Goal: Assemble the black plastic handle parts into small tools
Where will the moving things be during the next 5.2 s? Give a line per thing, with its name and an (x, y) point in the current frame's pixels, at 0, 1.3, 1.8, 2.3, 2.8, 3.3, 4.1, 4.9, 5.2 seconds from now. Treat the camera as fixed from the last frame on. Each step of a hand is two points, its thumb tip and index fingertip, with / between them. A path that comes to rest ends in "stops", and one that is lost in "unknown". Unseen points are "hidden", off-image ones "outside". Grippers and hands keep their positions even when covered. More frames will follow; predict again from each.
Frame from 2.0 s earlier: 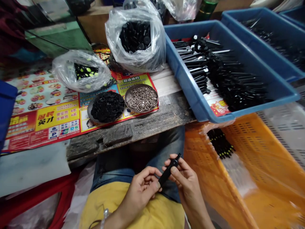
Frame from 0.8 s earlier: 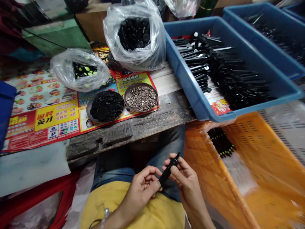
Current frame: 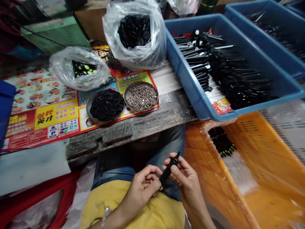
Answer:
left hand: (165, 179)/(162, 176) (166, 180)/(163, 176) (165, 179)/(162, 175) (165, 183)/(163, 177) (163, 190)/(163, 179) (164, 189)/(164, 178) stops

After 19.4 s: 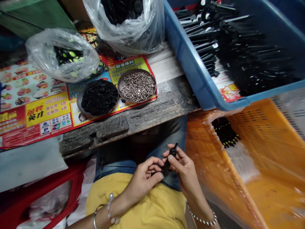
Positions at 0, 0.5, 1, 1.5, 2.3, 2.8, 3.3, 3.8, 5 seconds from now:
left hand: (166, 175)/(163, 168) (166, 174)/(163, 167) (165, 174)/(163, 168) (163, 178)/(161, 174) (164, 174)/(161, 168) (164, 173)/(160, 168) (164, 174)/(159, 168) (158, 168)/(157, 168) (156, 170)/(153, 171)
right hand: (168, 155)/(169, 146) (168, 156)/(169, 147) (169, 158)/(171, 147) (168, 159)/(170, 148) (171, 156)/(173, 147) (169, 159)/(172, 150) (167, 160)/(171, 151) (169, 158)/(175, 151) (168, 161)/(174, 155)

